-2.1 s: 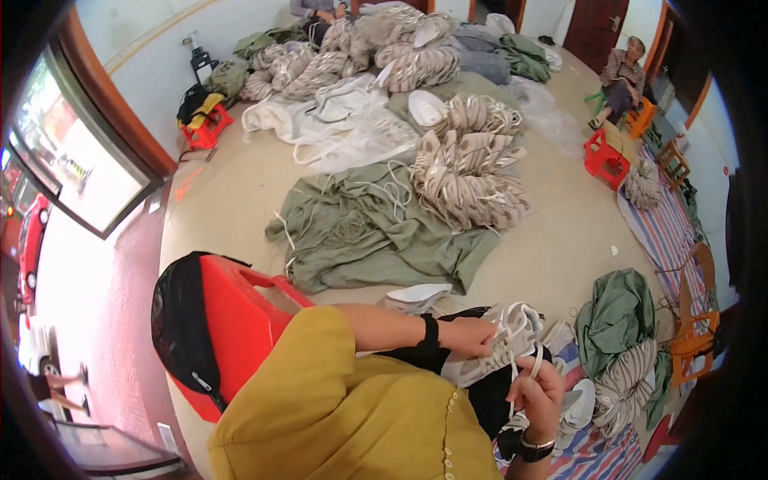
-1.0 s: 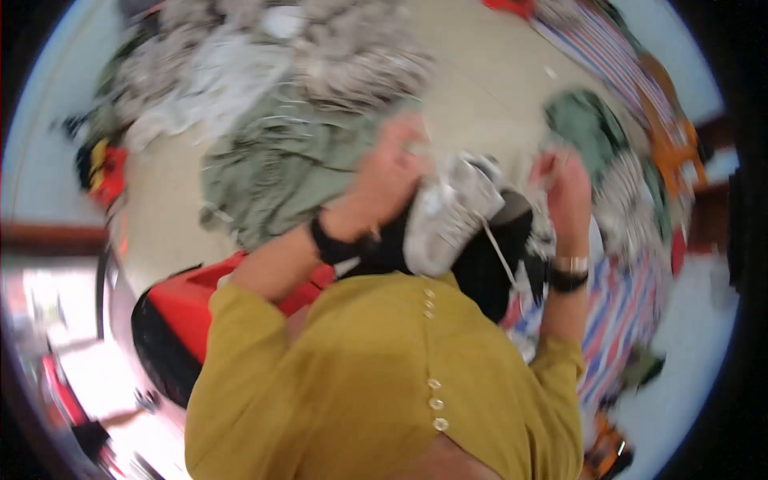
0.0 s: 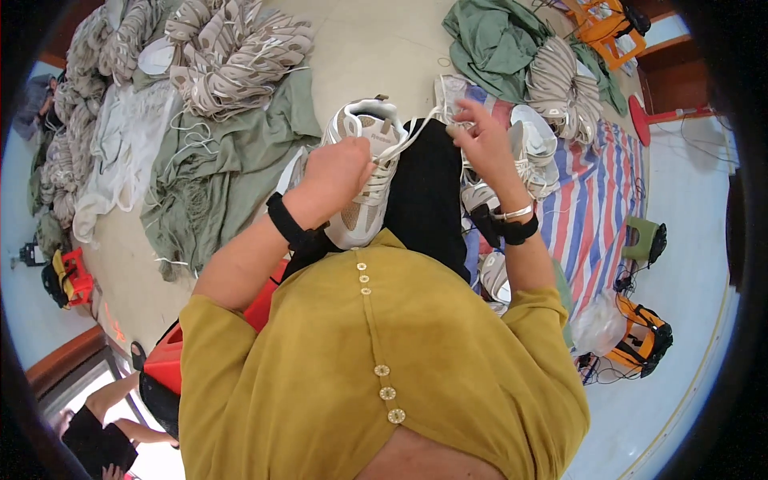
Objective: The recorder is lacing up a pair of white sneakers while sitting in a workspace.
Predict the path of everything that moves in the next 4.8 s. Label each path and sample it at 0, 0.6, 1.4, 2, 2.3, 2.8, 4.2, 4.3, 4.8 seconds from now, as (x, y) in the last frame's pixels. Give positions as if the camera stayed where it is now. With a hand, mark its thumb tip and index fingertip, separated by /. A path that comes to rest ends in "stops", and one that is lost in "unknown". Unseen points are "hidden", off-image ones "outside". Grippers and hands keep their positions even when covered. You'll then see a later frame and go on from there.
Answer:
white and beige sneaker: (367, 174) (370, 169) (361, 169) (352, 179) (352, 163) (357, 179) (371, 172) (372, 170) (380, 172)
white shoelace: (398, 144) (379, 161) (364, 171) (365, 169) (387, 176) (380, 196) (375, 184) stops
left hand: (372, 167)/(359, 160) (368, 164)/(357, 156) (362, 184)/(359, 175) (366, 169)/(359, 175) (381, 165)/(367, 171) (377, 173)/(365, 179) (367, 180)/(349, 183) (368, 179)/(349, 182) (361, 178)/(344, 183)
right hand: (456, 126)/(457, 115) (395, 172)/(387, 162) (371, 191)/(373, 178) (377, 208)/(383, 194) (402, 204)/(408, 198) (389, 222)/(390, 229) (393, 185)/(399, 177) (393, 185)/(397, 179) (386, 179)/(387, 176)

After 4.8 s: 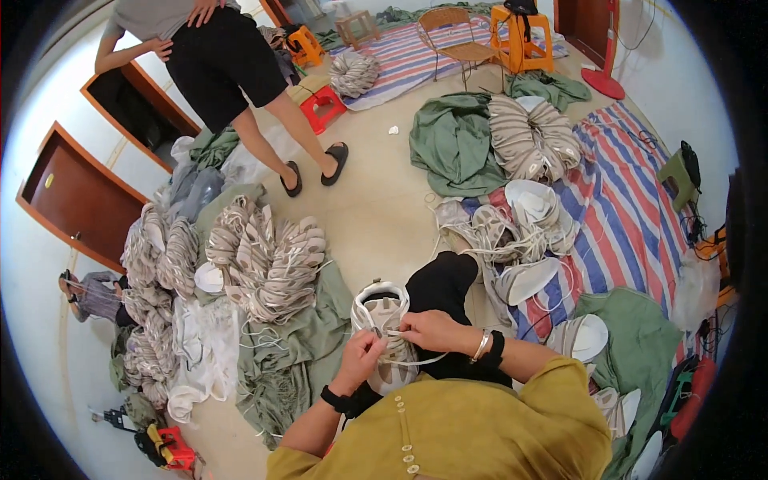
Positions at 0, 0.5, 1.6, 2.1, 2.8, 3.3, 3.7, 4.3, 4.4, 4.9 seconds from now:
white shoelace: (394, 341) (411, 329) (386, 340) (387, 332) (389, 330) (393, 337) (388, 335) (391, 344) (392, 345) (398, 340)
left hand: (385, 341)/(376, 349) (389, 344)/(380, 349) (305, 305)/(298, 296) (390, 341)/(373, 334) (381, 326)/(372, 327) (384, 332)/(375, 334) (377, 332)/(370, 330) stops
right hand: (402, 335)/(404, 332) (449, 322)/(443, 328) (429, 239)/(425, 221) (408, 335)/(401, 324) (403, 332)/(404, 324) (409, 335)/(412, 330) (403, 340)/(410, 338) (407, 353)/(410, 352) (407, 355)/(408, 356) (412, 337)/(423, 340)

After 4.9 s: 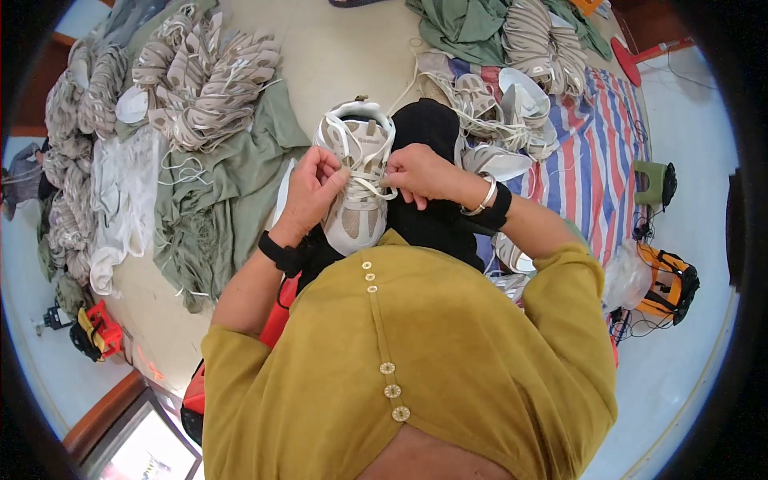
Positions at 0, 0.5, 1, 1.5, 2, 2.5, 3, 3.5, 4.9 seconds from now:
white and beige sneaker: (358, 178) (356, 174) (353, 175) (356, 178) (356, 181) (353, 180) (354, 180) (351, 184) (342, 157)
white shoelace: (366, 184) (371, 184) (390, 192) (383, 184) (392, 180) (361, 179) (398, 198) (390, 199) (340, 150)
left hand: (344, 173)/(335, 170) (350, 174)/(338, 171) (355, 170)/(344, 168) (355, 172)/(345, 166) (344, 171)/(335, 169) (343, 170)/(332, 168) (352, 174)/(337, 170) (346, 174)/(336, 172) (261, 138)/(278, 136)
right hand: (386, 184)/(397, 190) (393, 178)/(403, 186) (434, 193)/(437, 192) (399, 185)/(402, 180) (455, 154)/(457, 139) (386, 184)/(393, 180) (497, 199)/(504, 199) (460, 117)/(463, 107) (265, 194)/(260, 187)

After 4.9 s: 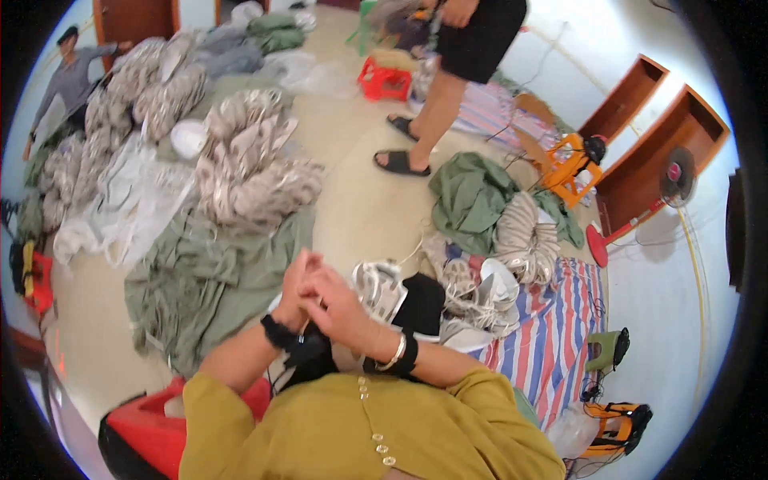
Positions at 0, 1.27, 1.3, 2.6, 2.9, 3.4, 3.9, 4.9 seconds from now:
white and beige sneaker: (377, 300) (361, 316) (360, 317) (368, 314) (369, 309) (367, 309) (370, 317) (369, 317)
white shoelace: (372, 294) (361, 302) (369, 317) (365, 337) (352, 332) (370, 372) (374, 359) (366, 335)
left hand: (315, 258)/(323, 262) (332, 260)/(343, 268) (335, 264)/(342, 271) (353, 328)/(346, 327) (367, 321)/(347, 323) (355, 386)/(340, 383) (358, 323)/(357, 321) (344, 326)/(352, 318)
right hand: (306, 302)/(307, 295) (362, 321)/(358, 319) (377, 306)/(372, 306) (374, 384)/(387, 375) (355, 380)/(352, 377) (372, 356)/(369, 368) (403, 400)/(408, 403) (386, 368)/(382, 357)

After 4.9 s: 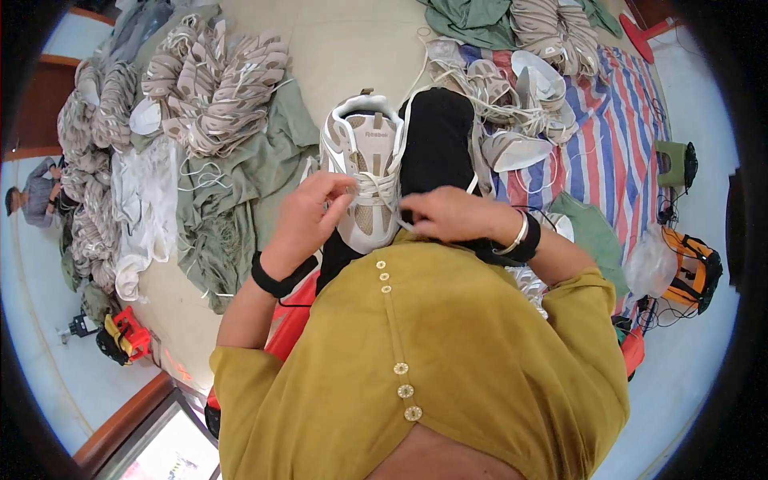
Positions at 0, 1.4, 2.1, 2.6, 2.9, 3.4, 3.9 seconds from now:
white shoelace: (377, 194) (366, 179) (362, 176) (370, 172) (369, 174) (354, 172) (339, 181)
left hand: (343, 197)/(349, 182) (361, 190)/(345, 190) (363, 188)/(347, 187) (363, 188)/(346, 187) (364, 187)/(348, 186) (369, 204)/(361, 194) (372, 204)/(370, 193)
right hand: (417, 226)/(411, 212) (382, 201)/(382, 198) (376, 217)/(369, 217) (393, 187)/(389, 179) (390, 185)/(391, 178) (365, 192)/(363, 199) (348, 214)/(351, 213)

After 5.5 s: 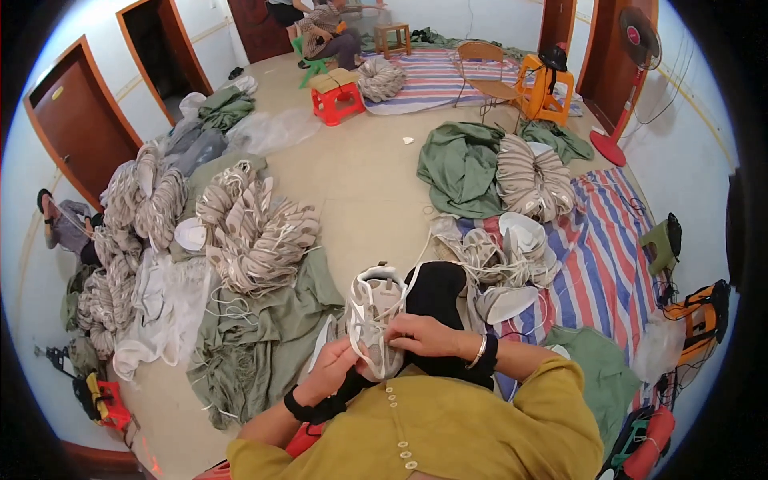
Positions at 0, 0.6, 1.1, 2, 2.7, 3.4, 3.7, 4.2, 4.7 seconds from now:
white shoelace: (372, 336) (377, 332) (408, 322) (383, 320) (379, 320) (386, 327) (387, 357) (387, 333) (396, 376)
left hand: (359, 349)/(370, 360) (376, 332)/(380, 330) (372, 340)/(375, 330) (372, 311)/(367, 315) (365, 296)/(372, 316) (368, 296)/(373, 315) (380, 306)/(376, 323) (362, 324)/(359, 318) (381, 358)/(387, 360)
right hand: (390, 341)/(392, 336) (395, 312)/(405, 325) (559, 229)/(551, 228) (387, 322)/(387, 325) (388, 334)/(393, 335) (381, 327)/(379, 343) (403, 402)/(395, 394) (393, 355)/(388, 361) (373, 337)/(369, 344)

